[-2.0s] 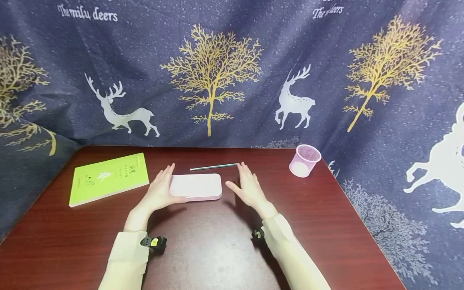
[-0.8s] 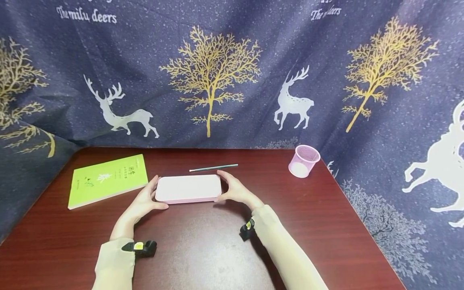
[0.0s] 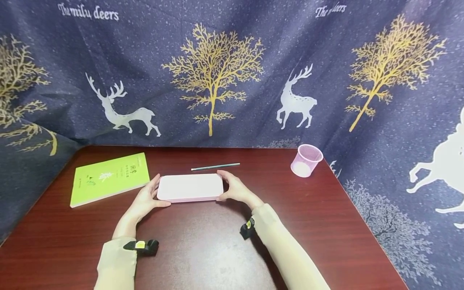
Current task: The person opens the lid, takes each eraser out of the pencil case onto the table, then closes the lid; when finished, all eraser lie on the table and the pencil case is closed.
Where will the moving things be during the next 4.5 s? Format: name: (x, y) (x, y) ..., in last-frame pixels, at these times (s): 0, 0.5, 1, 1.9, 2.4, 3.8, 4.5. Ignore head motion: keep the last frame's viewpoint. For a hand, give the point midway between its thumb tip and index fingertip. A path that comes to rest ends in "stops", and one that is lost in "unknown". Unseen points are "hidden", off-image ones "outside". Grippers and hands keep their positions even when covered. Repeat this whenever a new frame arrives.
right hand: (216, 186) (216, 186) (217, 184) (217, 175) (218, 173) (220, 169) (220, 169)

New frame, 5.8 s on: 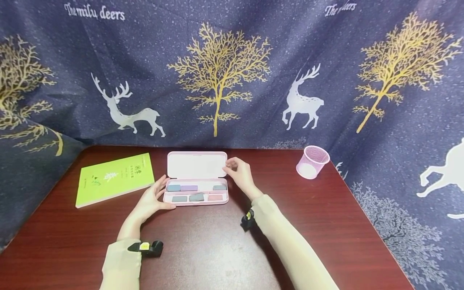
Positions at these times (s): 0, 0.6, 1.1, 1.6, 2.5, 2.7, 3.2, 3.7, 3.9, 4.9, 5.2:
blue eraser: (174, 188) (174, 188) (174, 188) (174, 188) (172, 188) (172, 188) (172, 188) (172, 188) (172, 188) (178, 185) (188, 183)
right hand: (223, 166) (198, 172) (179, 178) (172, 183) (173, 187) (173, 188) (172, 188) (169, 187) (169, 188) (177, 183) (188, 182)

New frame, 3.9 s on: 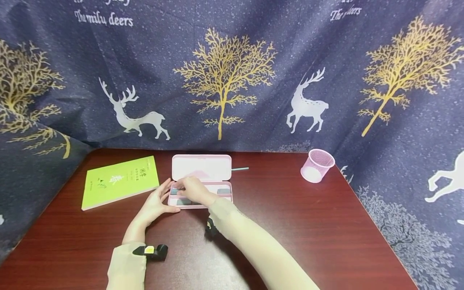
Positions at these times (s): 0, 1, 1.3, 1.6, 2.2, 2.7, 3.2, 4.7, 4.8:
blue eraser: (177, 191) (183, 187) (193, 186) (206, 184) (228, 183) (237, 186) stops
right hand: (174, 190) (182, 185) (193, 184) (206, 183) (227, 182) (236, 185) (237, 187) stops

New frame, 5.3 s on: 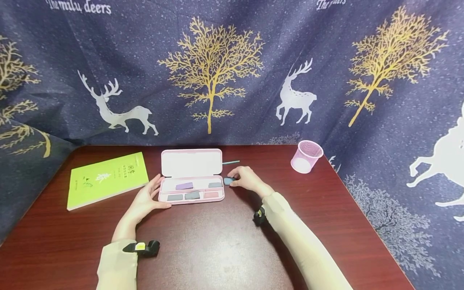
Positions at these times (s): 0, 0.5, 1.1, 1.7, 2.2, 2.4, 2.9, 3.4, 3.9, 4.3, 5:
right hand: (228, 181) (216, 176) (193, 181) (184, 184) (183, 184) stops

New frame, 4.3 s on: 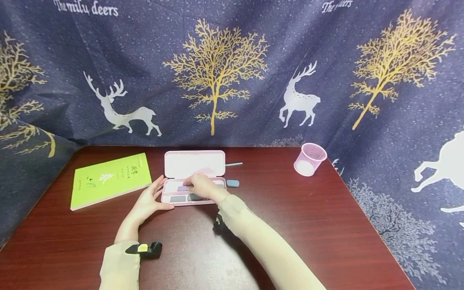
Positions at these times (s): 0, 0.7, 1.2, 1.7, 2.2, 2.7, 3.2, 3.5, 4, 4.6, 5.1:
purple eraser: (183, 188) (183, 188) (184, 186) (193, 183) (207, 179) (227, 177) (241, 179) (245, 181) stops
right hand: (183, 187) (184, 187) (184, 184) (193, 182) (208, 178) (229, 177) (241, 179) (246, 181) stops

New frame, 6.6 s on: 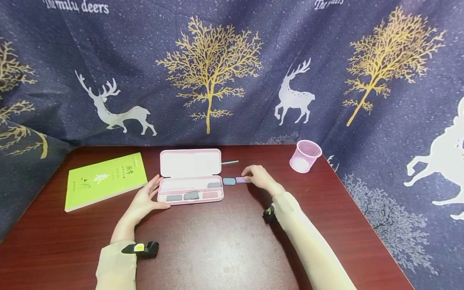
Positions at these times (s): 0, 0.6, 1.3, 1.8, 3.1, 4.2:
right hand: (243, 177) (233, 174) (212, 181) (202, 186) (197, 186) (197, 186)

